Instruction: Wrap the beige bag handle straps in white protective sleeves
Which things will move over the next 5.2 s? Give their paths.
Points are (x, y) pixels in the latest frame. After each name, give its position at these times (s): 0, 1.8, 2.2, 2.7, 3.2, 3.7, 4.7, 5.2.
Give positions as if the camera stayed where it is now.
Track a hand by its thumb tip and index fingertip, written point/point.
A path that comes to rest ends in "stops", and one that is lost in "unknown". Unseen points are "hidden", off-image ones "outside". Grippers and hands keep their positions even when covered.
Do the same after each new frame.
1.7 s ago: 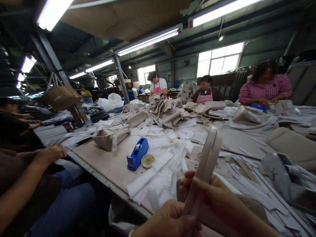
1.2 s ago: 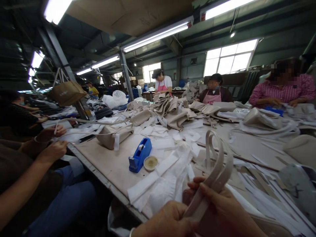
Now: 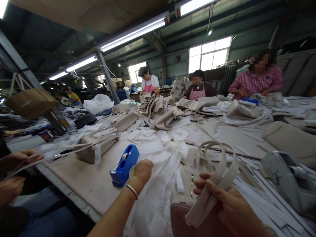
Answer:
beige bag handle straps: (220, 179) (216, 189) (219, 190) (219, 185) (189, 209) (190, 223) (177, 229) (221, 206)
white protective sleeve: (151, 172) outside outside outside outside outside outside outside
left hand: (152, 166)/(152, 169) outside (123, 231)/(124, 224) (114, 218)/(110, 232) outside outside/(166, 229) outside outside
right hand: (208, 179)/(202, 175) (203, 184)/(199, 179) (204, 193)/(202, 181) (203, 185)/(200, 179) outside outside/(165, 225) outside (215, 233)/(202, 221)

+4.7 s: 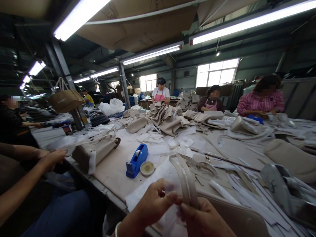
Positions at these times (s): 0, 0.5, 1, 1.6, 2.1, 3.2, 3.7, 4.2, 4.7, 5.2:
beige bag handle straps: (188, 184) (216, 176) (208, 188) (217, 169) (208, 172) (190, 194) (189, 190) (181, 184) (180, 182) (202, 165)
white protective sleeve: (170, 207) (100, 228) outside (172, 220) (178, 226) (180, 218) (174, 207) (175, 210) (169, 222) (161, 229)
left hand: (181, 197)/(182, 201) (109, 229)/outside (119, 236)/outside (181, 217)/(181, 216) (187, 227)/(186, 235) (186, 219)/outside (180, 203)/(180, 219) (181, 205)/(184, 223) (177, 206)/(180, 210) (175, 206)/(173, 211)
right hand: (182, 207)/(181, 216) (211, 187)/(203, 186) (204, 182)/(199, 186) (211, 175)/(209, 178) (199, 174)/(201, 183) (190, 182)/(191, 193) (182, 196)/(186, 206) (181, 188)/(179, 204) (176, 203)/(182, 213) (204, 173)/(198, 177)

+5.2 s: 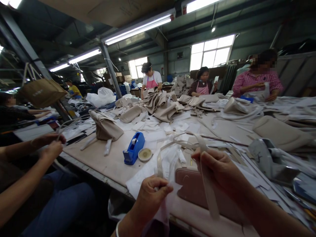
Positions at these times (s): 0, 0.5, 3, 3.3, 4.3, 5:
beige bag handle straps: (197, 146) (201, 150) (196, 162) (197, 163) (194, 158) (200, 156)
white protective sleeve: (160, 207) (166, 202) (183, 184) (191, 182) (188, 175) (193, 179)
left hand: (172, 187)/(171, 191) (173, 187)/(173, 190) (181, 181)/(183, 187) (187, 173)/(188, 184) (191, 165)/(189, 175) (189, 171)/(194, 184)
right hand: (200, 153)/(194, 158) (194, 155)/(192, 154) (185, 172)/(179, 170) (194, 148)/(190, 151) (193, 154)/(190, 155) (199, 143)/(195, 143)

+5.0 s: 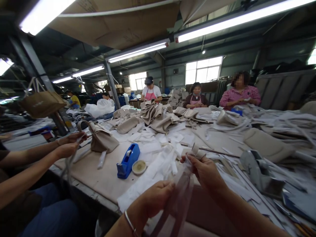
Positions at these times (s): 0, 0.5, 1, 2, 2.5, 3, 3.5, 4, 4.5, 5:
beige bag handle straps: (188, 168) (189, 168) (188, 166) (189, 162) (181, 163) (185, 161) (185, 161) (189, 161) (190, 161) (193, 160)
white protective sleeve: (182, 191) (183, 182) (182, 183) (186, 169) (181, 156) (187, 153) (188, 153) (192, 156) (194, 155) (197, 154)
left hand: (177, 182)/(183, 196) (187, 196)/(186, 206) (184, 187)/(189, 201) (183, 194)/(189, 206) (184, 171)/(185, 185) (185, 174)/(188, 186) (186, 181)/(189, 195) (184, 183)/(188, 195) (183, 183)/(188, 194) (184, 183)/(188, 198)
right hand: (186, 155)/(185, 155) (193, 158)/(184, 158) (183, 165)/(180, 168) (186, 157)/(185, 157) (181, 162)/(174, 160) (178, 164)/(176, 164) (179, 163)/(178, 162) (179, 163)/(179, 161) (180, 163)/(180, 160) (182, 161)/(182, 157)

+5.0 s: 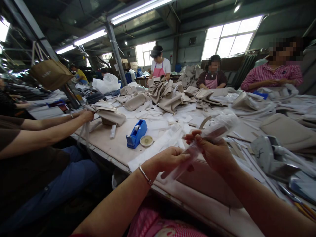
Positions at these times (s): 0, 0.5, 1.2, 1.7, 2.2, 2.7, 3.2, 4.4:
beige bag handle straps: (206, 136) (202, 139) (187, 116) (194, 76) (247, 46) (206, 64) (229, 62) (219, 83)
white protective sleeve: (213, 130) (211, 131) (191, 115) (196, 77) (259, 49) (206, 70) (231, 69) (220, 102)
left hand: (194, 156)/(195, 169) (201, 155)/(199, 165) (194, 116)/(187, 124) (197, 7)/outside outside outside (218, 19)/(221, 18) (206, 91)/(189, 111)
right hand: (194, 136)/(193, 133) (192, 140)/(190, 137) (203, 113)/(194, 109) (207, 125)/(205, 128) (226, 92)/(215, 86) (206, 112)/(206, 116) unknown

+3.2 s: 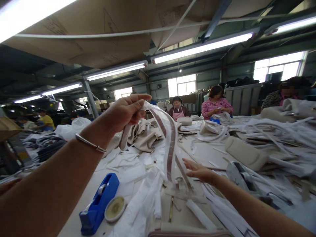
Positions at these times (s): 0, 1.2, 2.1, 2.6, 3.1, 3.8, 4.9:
beige bag handle straps: (167, 126) (154, 159) (150, 175) (160, 170) (160, 171) (151, 127) (126, 203)
white protective sleeve: (170, 132) (159, 181) (163, 208) (171, 207) (171, 198) (152, 129) (127, 193)
left hand: (146, 103)/(150, 99) (123, 197)/(125, 206) (125, 211)/(134, 220) outside/(125, 233) (143, 196)/(134, 207) (116, 99)/(106, 110) (134, 215)/(132, 222)

